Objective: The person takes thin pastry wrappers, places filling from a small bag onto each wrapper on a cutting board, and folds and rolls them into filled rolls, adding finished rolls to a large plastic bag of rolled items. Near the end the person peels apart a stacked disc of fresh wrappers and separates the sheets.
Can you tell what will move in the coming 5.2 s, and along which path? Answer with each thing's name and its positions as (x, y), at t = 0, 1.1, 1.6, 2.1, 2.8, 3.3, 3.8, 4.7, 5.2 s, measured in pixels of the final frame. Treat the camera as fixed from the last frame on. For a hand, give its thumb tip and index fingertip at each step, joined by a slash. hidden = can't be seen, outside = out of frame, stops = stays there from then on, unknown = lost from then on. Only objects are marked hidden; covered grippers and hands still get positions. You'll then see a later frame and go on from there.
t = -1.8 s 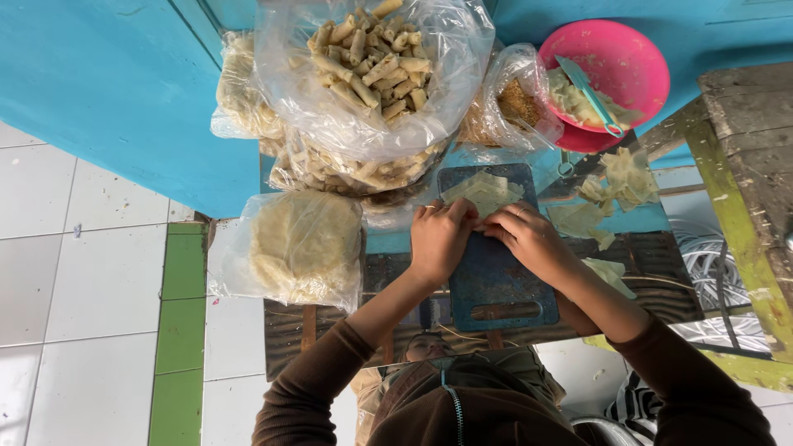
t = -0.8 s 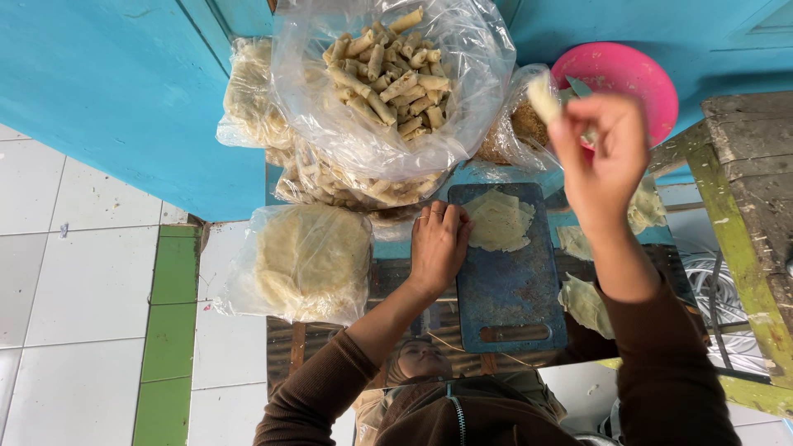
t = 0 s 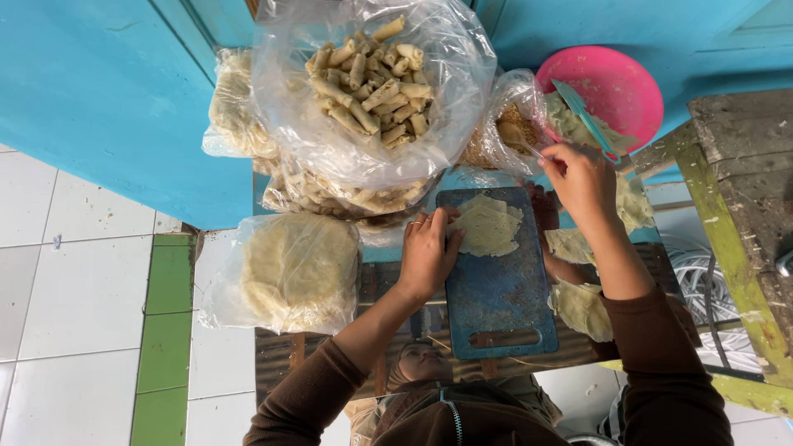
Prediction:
pastry wrapper for a roll: (487, 225) (487, 225) (487, 225) (487, 225) (503, 233) (501, 234) (501, 233) (499, 226) (500, 224)
clear plastic spoon: (527, 145) (559, 148) (522, 244) (534, 213) (558, 148) stops
left hand: (464, 231)/(455, 215) (479, 244)/(467, 224) (489, 253)/(468, 216) (486, 243)/(467, 215) (472, 255)/(474, 231) (469, 260)/(477, 241) (478, 251)/(483, 243) (481, 237)/(482, 231) (485, 236)/(479, 229)
right hand: (544, 161)/(549, 155) (587, 168)/(588, 160) (551, 257)/(550, 245) (570, 231)/(576, 223) (517, 234)/(527, 222) (518, 230)/(527, 222) (501, 230)/(501, 208) (498, 242)/(493, 215) (501, 233)/(502, 225)

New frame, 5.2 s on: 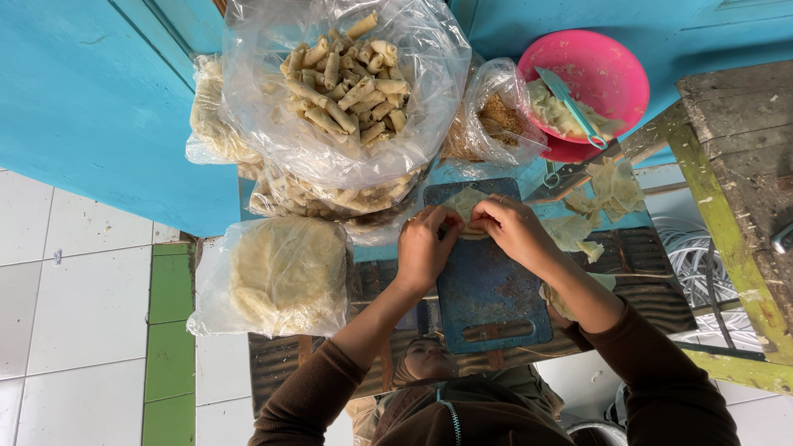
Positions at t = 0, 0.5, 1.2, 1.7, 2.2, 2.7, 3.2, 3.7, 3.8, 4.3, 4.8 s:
pastry wrapper for a roll: (468, 213) (468, 216) (468, 223) (467, 221) (467, 233) (465, 233) (469, 220) (546, 93) (562, 21) (323, 95) (323, 95)
blue cutting board: (487, 265) (490, 273) (490, 279) (490, 279) (493, 293) stops
left hand: (461, 227)/(455, 221) (464, 225)/(455, 223) (459, 238)/(456, 229) (461, 226)/(452, 223) (463, 239)/(452, 235) (453, 238)/(437, 225) (451, 245)/(436, 235) (460, 239)/(446, 221) (461, 240)/(450, 220) (463, 238)/(454, 221) (458, 242)/(450, 228)
right hand: (476, 223)/(476, 216) (482, 227)/(479, 221) (479, 237)/(481, 231) (478, 234)/(476, 226) (480, 239)/(479, 233) (503, 249)/(475, 230) (491, 231)/(467, 209) (569, 104)/(583, 98) (565, 50)/(582, 43) (534, 139)/(542, 129) (543, 137)/(542, 130)

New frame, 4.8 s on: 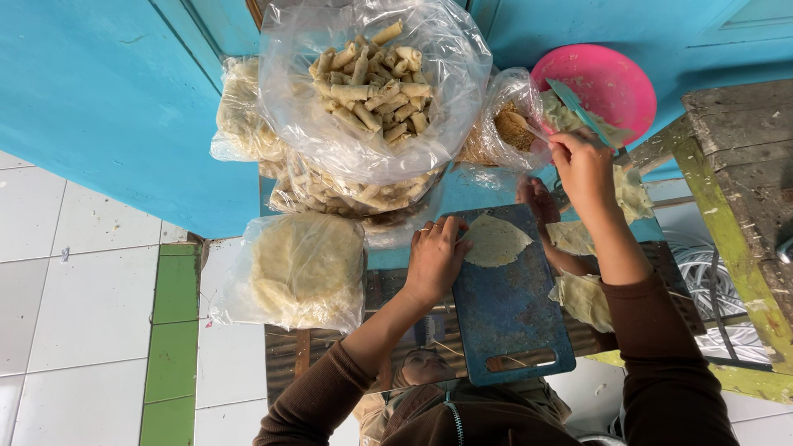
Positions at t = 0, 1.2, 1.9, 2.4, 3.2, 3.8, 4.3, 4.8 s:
clear plastic spoon: (533, 130) (519, 237) (529, 180) (535, 143) stops
left hand: (469, 244)/(461, 229) (490, 257)/(460, 218) (470, 238)/(457, 216) (471, 240)/(463, 222) (469, 260)/(475, 245) (479, 264)/(473, 247) (480, 259)/(466, 247) (473, 246)/(464, 242)
right hand: (554, 143)/(553, 136) (551, 249)/(542, 242) (565, 198)/(561, 191) (509, 239)/(523, 224) (491, 261)/(486, 249) (490, 244)/(490, 240) stops

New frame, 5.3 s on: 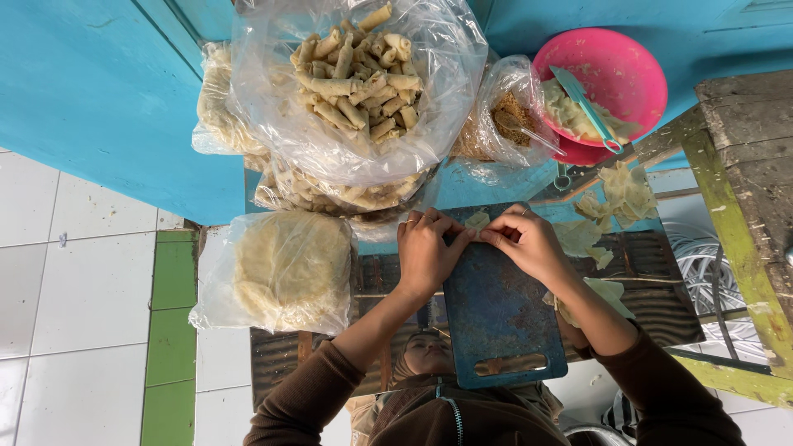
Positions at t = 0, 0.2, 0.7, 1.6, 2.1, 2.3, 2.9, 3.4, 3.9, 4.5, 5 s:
pastry wrapper for a roll: (477, 227) (476, 229) (480, 234) (481, 241) (485, 217) (502, 150) hidden hidden hidden hidden hidden
thin pastry wrapper sheet: hidden hidden hidden hidden hidden hidden (583, 294) (574, 283) (454, 216) (452, 225) (502, 214)
left hand: (472, 235)/(461, 233) (470, 235)/(463, 229) (473, 239)/(460, 237) (479, 243)/(463, 230) (482, 267)/(462, 210) (480, 247)/(458, 202) (471, 225)/(459, 200) (494, 256)/(487, 234) (420, 195)/(460, 201) (428, 208)/(456, 212) (423, 205)/(435, 203)
right hand: (484, 235)/(489, 229) (486, 239)/(487, 230) (484, 243)/(493, 238) (498, 243)/(492, 232) (500, 223)/(491, 201) (525, 159)/(534, 152) (592, 287)/(598, 275) (585, 279)/(597, 268) (478, 202)/(484, 185) (460, 222)/(466, 212) (516, 187)/(519, 184)

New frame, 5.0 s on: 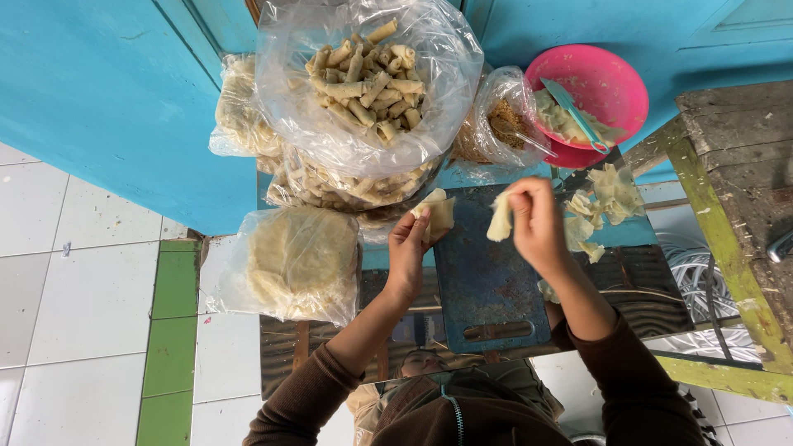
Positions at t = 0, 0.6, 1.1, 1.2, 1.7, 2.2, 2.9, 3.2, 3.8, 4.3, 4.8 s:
thin pastry wrapper sheet: (501, 216) (469, 226) (473, 215) (473, 216) (494, 202) stops
thin pastry wrapper sheet: (434, 214) (421, 220) (434, 224) (439, 225) (454, 238) (516, 188) (478, 222) stops
thin pastry wrapper sheet: hidden hidden hidden hidden hidden (442, 220) (436, 225) (448, 231) (484, 247) (505, 281) (500, 283)
left hand: (425, 211)/(437, 210) (409, 211)/(418, 206) (422, 215)/(433, 209) (424, 216)/(438, 212) (429, 222)/(451, 215) (442, 222)/(444, 210) (433, 221)/(428, 204) (451, 236)/(440, 203) (463, 239)/(464, 220) (484, 272)/(471, 260) (482, 271)/(476, 254)
right hand: (513, 192)/(516, 189) (478, 203)/(474, 191) (484, 201)/(486, 177) (485, 203)/(487, 179) (461, 228)/(464, 219) (533, 183)/(539, 178) (490, 216)/(491, 193) (484, 218)/(485, 203) (479, 233)/(469, 230) (515, 258)/(506, 245) (572, 291)/(577, 286)

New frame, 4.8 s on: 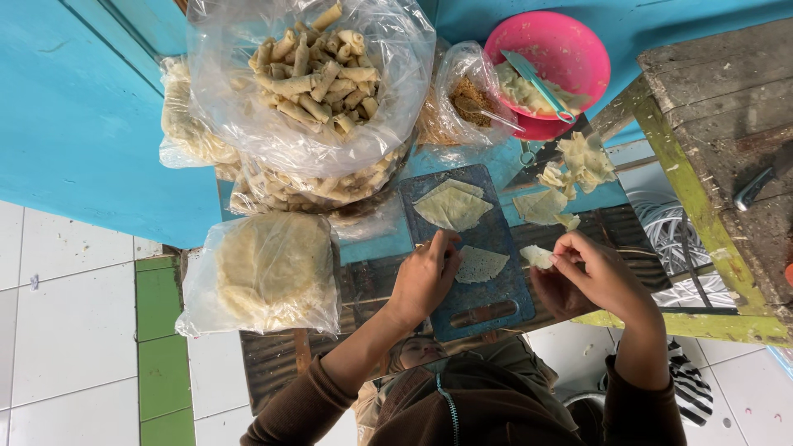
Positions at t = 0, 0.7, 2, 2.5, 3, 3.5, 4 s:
small pastry wrapper scrap: (537, 256) (477, 267) (487, 257) (478, 251) (474, 250) (481, 248) (481, 248)
left hand: (461, 254)/(453, 238) (468, 273)/(457, 271) (461, 271)/(450, 260) (465, 270)/(449, 252) (463, 266)/(445, 245) stops
right hand: (551, 263)/(556, 256) (485, 274)/(490, 261) (545, 127)/(536, 115) (503, 240)/(479, 244) (503, 262)/(469, 242) (512, 251)/(474, 244) (525, 241)/(482, 229)

